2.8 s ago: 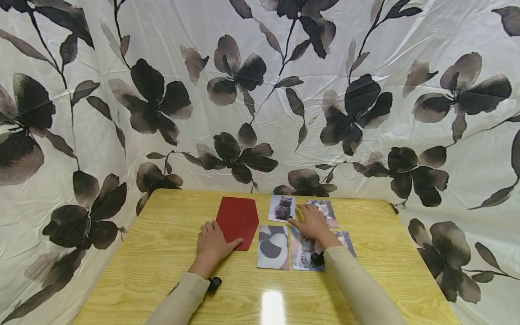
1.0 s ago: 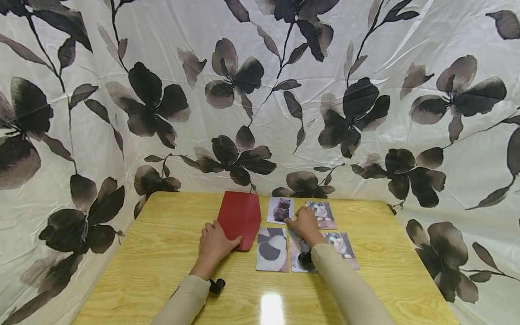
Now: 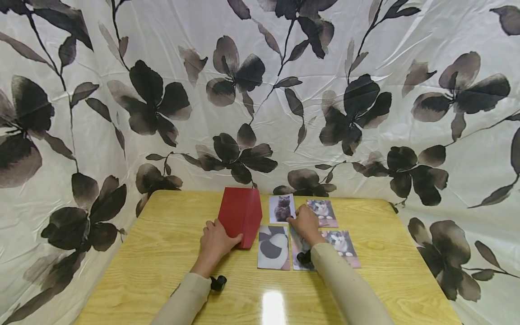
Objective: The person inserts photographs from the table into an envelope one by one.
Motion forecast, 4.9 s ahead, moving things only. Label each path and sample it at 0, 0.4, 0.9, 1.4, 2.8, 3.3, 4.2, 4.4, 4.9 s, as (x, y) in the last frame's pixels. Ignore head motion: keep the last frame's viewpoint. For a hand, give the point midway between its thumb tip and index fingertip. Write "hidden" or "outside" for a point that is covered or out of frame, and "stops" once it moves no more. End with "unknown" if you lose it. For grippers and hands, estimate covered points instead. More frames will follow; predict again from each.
dark cat photograph: (282, 209) (282, 210) (284, 206) (281, 202) (260, 210) (257, 210) (254, 210) stops
right hand: (285, 217) (286, 213) (287, 212) (285, 210) (264, 215) (258, 215) (251, 215) (249, 215) (247, 214)

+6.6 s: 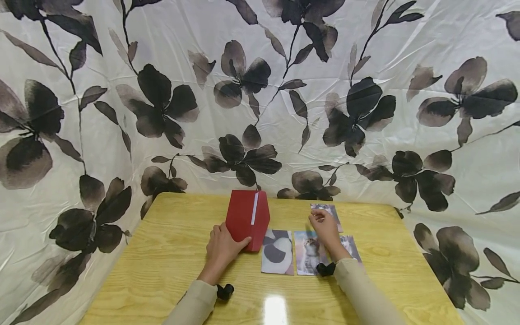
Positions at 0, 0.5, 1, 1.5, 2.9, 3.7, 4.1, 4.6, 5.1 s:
gray and white kitten photograph: (328, 213) (328, 213) (328, 213) (325, 217) (310, 207) (285, 206) (276, 208) (269, 210) (267, 212)
right hand: (302, 213) (323, 218) (327, 224) (326, 224) (315, 215) (290, 215) (282, 217) (275, 217) (271, 219)

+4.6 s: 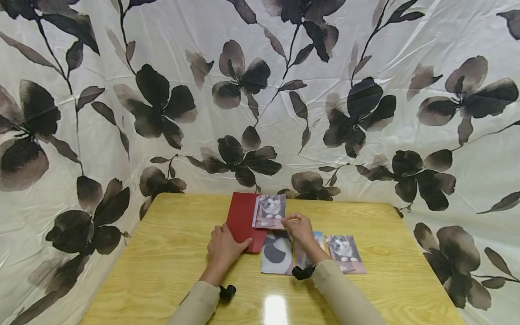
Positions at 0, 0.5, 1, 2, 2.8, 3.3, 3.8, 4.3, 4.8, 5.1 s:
gray and white kitten photograph: (270, 212) (268, 214) (267, 212) (264, 212) (261, 211) (259, 212) (257, 210) stops
right hand: (275, 219) (272, 221) (269, 218) (266, 216) (258, 216) (254, 217) (250, 215) stops

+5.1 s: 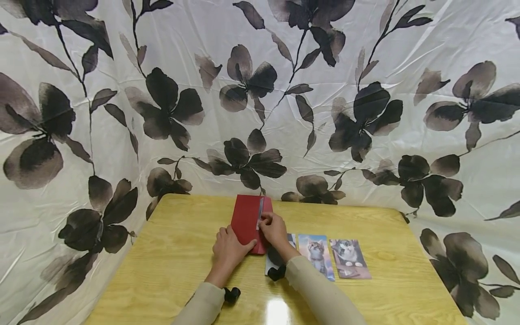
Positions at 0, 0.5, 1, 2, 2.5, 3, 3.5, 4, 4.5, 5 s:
gray and white kitten photograph: (350, 258) (350, 258) (350, 258) (350, 258) (350, 258) (350, 258) (350, 257) (349, 258) (346, 238) (322, 225)
right hand: (253, 217) (266, 219) (289, 220) (335, 239) (347, 252) (350, 263) (350, 263) (353, 259) (350, 241) (325, 229)

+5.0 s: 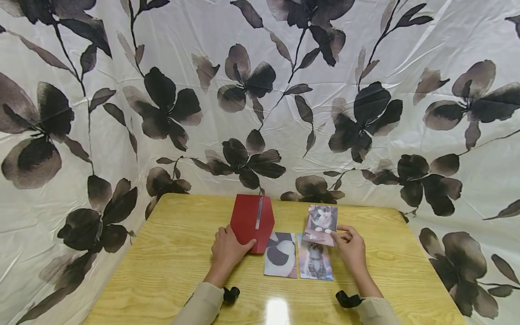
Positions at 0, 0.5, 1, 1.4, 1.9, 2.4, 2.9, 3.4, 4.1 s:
gray and white kitten photograph: (321, 225) (298, 220) (281, 217) (273, 216) (270, 215) (269, 213) (269, 213) (267, 215) (263, 213)
right hand: (324, 229) (302, 224) (285, 219) (278, 218) (274, 217) (271, 215) (271, 218) (267, 218) (259, 217)

